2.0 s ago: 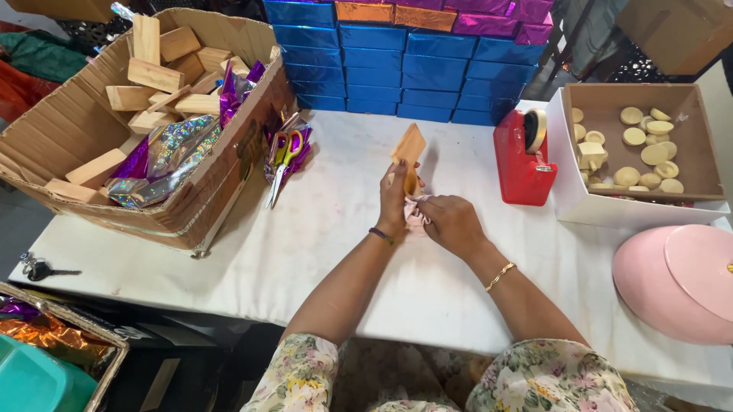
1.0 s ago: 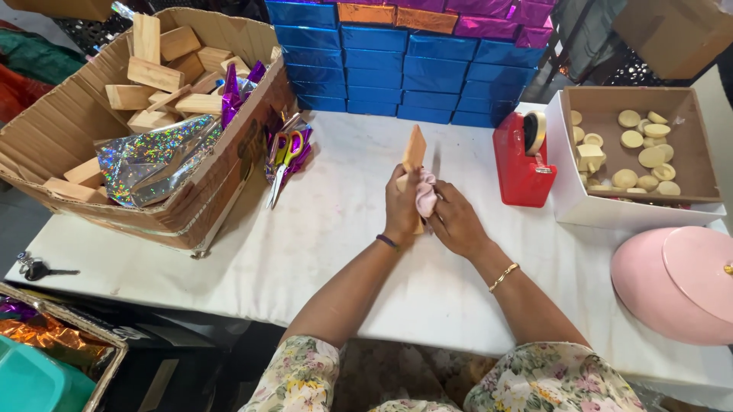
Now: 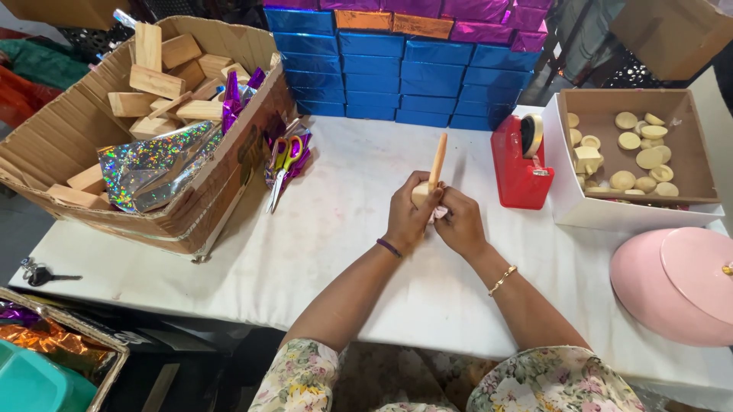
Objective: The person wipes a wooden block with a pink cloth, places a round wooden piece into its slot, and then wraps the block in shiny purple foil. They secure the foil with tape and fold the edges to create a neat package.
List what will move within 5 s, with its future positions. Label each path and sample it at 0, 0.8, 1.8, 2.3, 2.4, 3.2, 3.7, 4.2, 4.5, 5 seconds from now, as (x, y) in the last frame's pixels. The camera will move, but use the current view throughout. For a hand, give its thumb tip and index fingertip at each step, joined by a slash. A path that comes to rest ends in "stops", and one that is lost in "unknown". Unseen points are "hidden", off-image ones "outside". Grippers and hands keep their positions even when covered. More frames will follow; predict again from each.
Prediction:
pink cloth: (440, 212) (436, 223) (435, 210) (428, 211) (434, 215) (425, 217) (453, 222) (431, 227) (445, 220) (434, 222)
left hand: (440, 186)/(437, 184) (438, 185)/(438, 190) (426, 180)/(437, 183) (430, 179)/(441, 180) (434, 179)/(440, 185) (424, 178)/(432, 187) (456, 206)/(440, 179) (435, 185)/(438, 188) (432, 186)/(438, 186) (430, 187)/(436, 184)

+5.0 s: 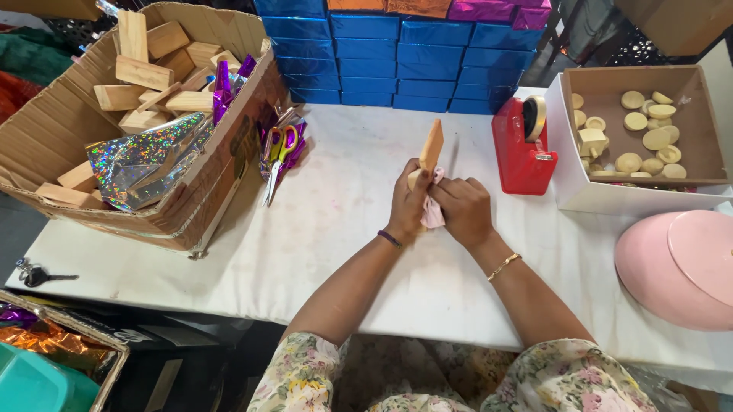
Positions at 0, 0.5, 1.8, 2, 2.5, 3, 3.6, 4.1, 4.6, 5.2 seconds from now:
wooden block with swivel lid: (426, 167) (428, 169) (416, 163) (427, 166) (420, 167) (427, 175) (405, 161) (435, 156) (435, 179) (431, 168)
pink cloth: (433, 207) (433, 211) (424, 207) (431, 221) (430, 189) (429, 198) (446, 191) (438, 189) (448, 192) (436, 200)
left hand: (428, 171)/(435, 168) (421, 165)/(435, 166) (411, 161)/(414, 155) (432, 175)/(428, 159) (409, 169)/(427, 166) (418, 162)/(435, 164) (400, 154)/(414, 153) (418, 165)/(429, 153) (425, 175)/(437, 176) (427, 174)/(437, 178)
right hand: (435, 196)/(431, 188) (424, 199)/(425, 193) (424, 206)/(417, 203) (426, 199)/(419, 198) (434, 201)/(427, 183) (435, 200)/(434, 196) (460, 181)/(447, 179) (442, 190)/(453, 153) (449, 183)/(445, 166) (452, 186)/(445, 168)

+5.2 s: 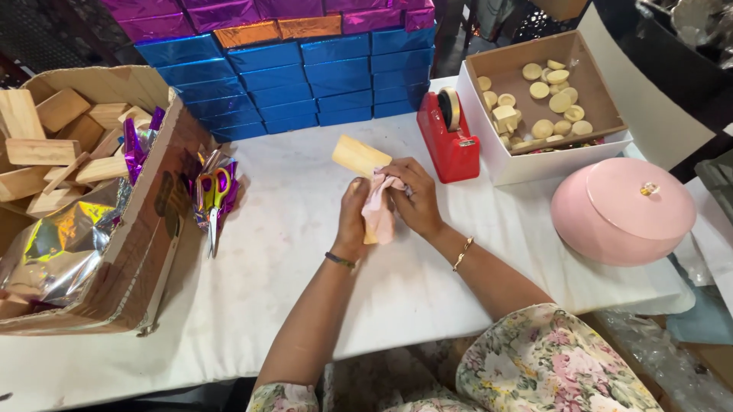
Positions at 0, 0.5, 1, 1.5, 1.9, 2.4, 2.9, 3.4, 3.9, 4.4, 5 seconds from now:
wooden block with swivel lid: (369, 174) (367, 165) (365, 169) (340, 170) (372, 165) (406, 216) (406, 229) (403, 234) (406, 229) (373, 179) (344, 171)
pink cloth: (379, 204) (376, 205) (377, 197) (355, 213) (383, 177) (385, 192) (392, 186) (399, 183) (405, 182) (401, 182) (380, 198)
left hand: (366, 181)/(378, 182) (350, 177)/(383, 172) (363, 182)/(363, 175) (335, 179)/(350, 171) (379, 184)/(365, 158) (394, 215)/(405, 187) (402, 219)/(407, 218) (406, 216)/(407, 212) (411, 213)/(412, 206) (366, 186)/(377, 161) (377, 184)/(362, 152)
right hand: (392, 187)/(380, 172) (385, 196)/(375, 186) (377, 197)/(379, 168) (368, 213)/(366, 199) (396, 174)/(396, 162) (386, 197)/(376, 180) (390, 193)/(394, 180) (404, 176)/(407, 175) (412, 173)/(414, 176) (389, 196)/(394, 184) (381, 201)/(371, 182)

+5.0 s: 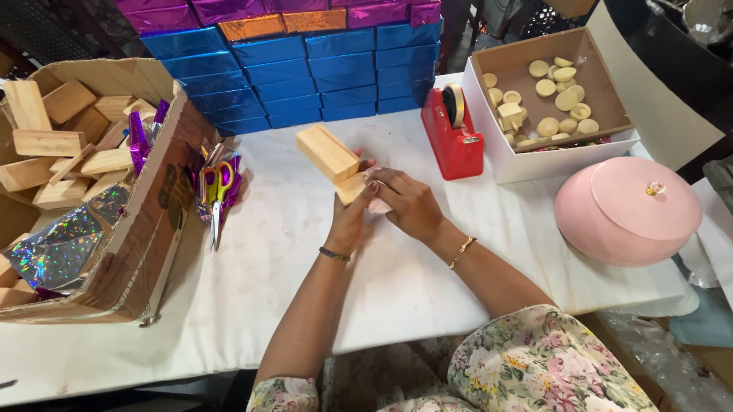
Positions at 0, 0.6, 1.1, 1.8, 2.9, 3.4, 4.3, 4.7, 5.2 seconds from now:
wooden block with swivel lid: (341, 172) (374, 179) (381, 175) (361, 169) (353, 168) (359, 171) (366, 182) (351, 199) (350, 197)
pink cloth: (378, 199) (384, 184) (398, 173) (356, 193) (356, 201) (355, 193) (431, 160) (537, 108) (581, 107)
left hand: (375, 185)/(360, 152) (348, 173)/(379, 180) (369, 176)/(396, 177) (331, 171)/(366, 166) (329, 168)/(357, 163) (322, 172)/(366, 160) (368, 207)/(349, 174) (416, 234)/(415, 190) (414, 226)/(415, 199)
right hand: (380, 202)/(369, 183) (382, 193)/(382, 177) (402, 183)/(409, 161) (371, 205)/(359, 192) (371, 208)/(352, 198) (372, 200)/(352, 194) (411, 161)/(425, 154) (534, 106)/(544, 105) (545, 133)/(548, 115)

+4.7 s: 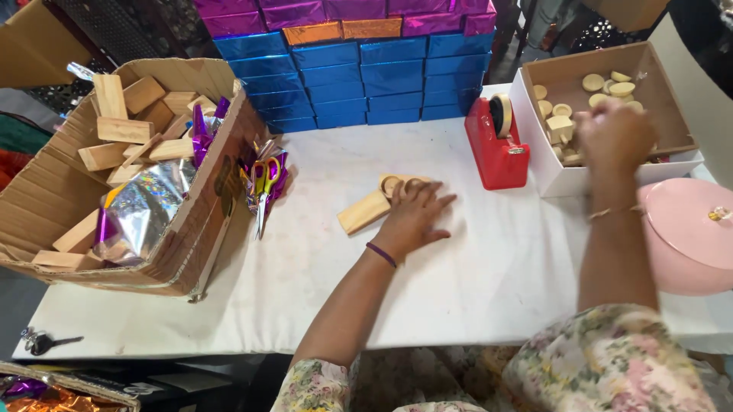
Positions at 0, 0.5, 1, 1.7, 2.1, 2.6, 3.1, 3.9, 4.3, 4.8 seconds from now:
wooden block with swivel lid: (384, 198) (384, 196) (366, 210) (354, 210) (359, 194) stops
pink cloth: (584, 120) (632, 123) (673, 125) hidden hidden (465, 175) (519, 142) (499, 130) (490, 124) (464, 182)
round wooden piece: hidden hidden hidden hidden (424, 176) (436, 199) (432, 205) (426, 201) (412, 180) (417, 187)
round wooden piece: hidden hidden hidden (613, 102) (439, 158) (444, 158) (508, 128) hidden hidden hidden
round wooden piece: hidden hidden hidden hidden hidden hidden hidden hidden (466, 124) (428, 177)
left hand: (446, 238)/(449, 194) (445, 230)/(448, 203) (428, 208)/(427, 189) (443, 213)/(442, 196) (404, 170)/(425, 163) (438, 199)/(443, 186) (436, 200)/(436, 198) (441, 204)/(439, 202) (412, 165)/(420, 170) (422, 170)/(434, 164)
right hand: (580, 118)/(592, 118) (589, 147)/(594, 129) (715, 73)/(708, 81) (611, 108)/(622, 100) (432, 177)/(438, 171) (450, 171)/(446, 159) (508, 134)/(507, 121) (565, 106)/(575, 92) (479, 132)/(473, 116) (437, 174)/(449, 160)

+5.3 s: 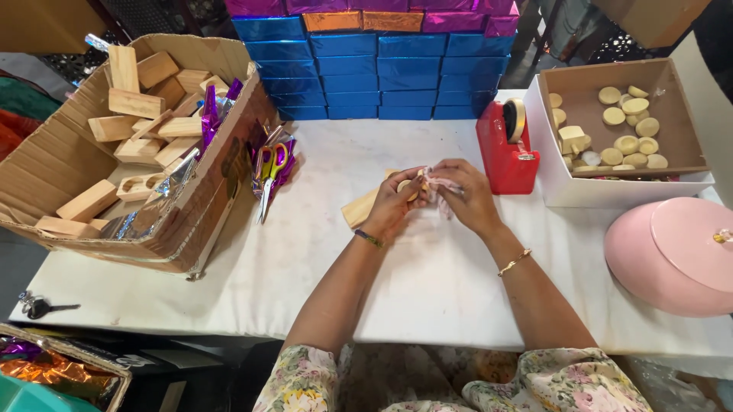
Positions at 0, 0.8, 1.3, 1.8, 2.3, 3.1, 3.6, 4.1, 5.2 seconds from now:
pink cloth: (440, 191) (437, 202) (438, 185) (437, 193) (446, 205) (443, 200) (450, 205) (447, 179) (428, 215)
left hand: (421, 179)/(428, 169) (432, 191)/(428, 166) (426, 185)/(429, 176) (420, 180)/(423, 178) (434, 200)/(431, 175) (435, 192)/(426, 171) (437, 196)/(432, 173) (424, 192)/(423, 168) (409, 182)/(423, 162)
right hand: (436, 187)/(434, 173) (435, 178)/(432, 177) (435, 190)/(430, 174) (433, 190)/(425, 177) (437, 186)/(434, 183) (434, 183)/(427, 183) (439, 183)/(437, 183) (451, 184)/(443, 167) (424, 204)/(415, 185)

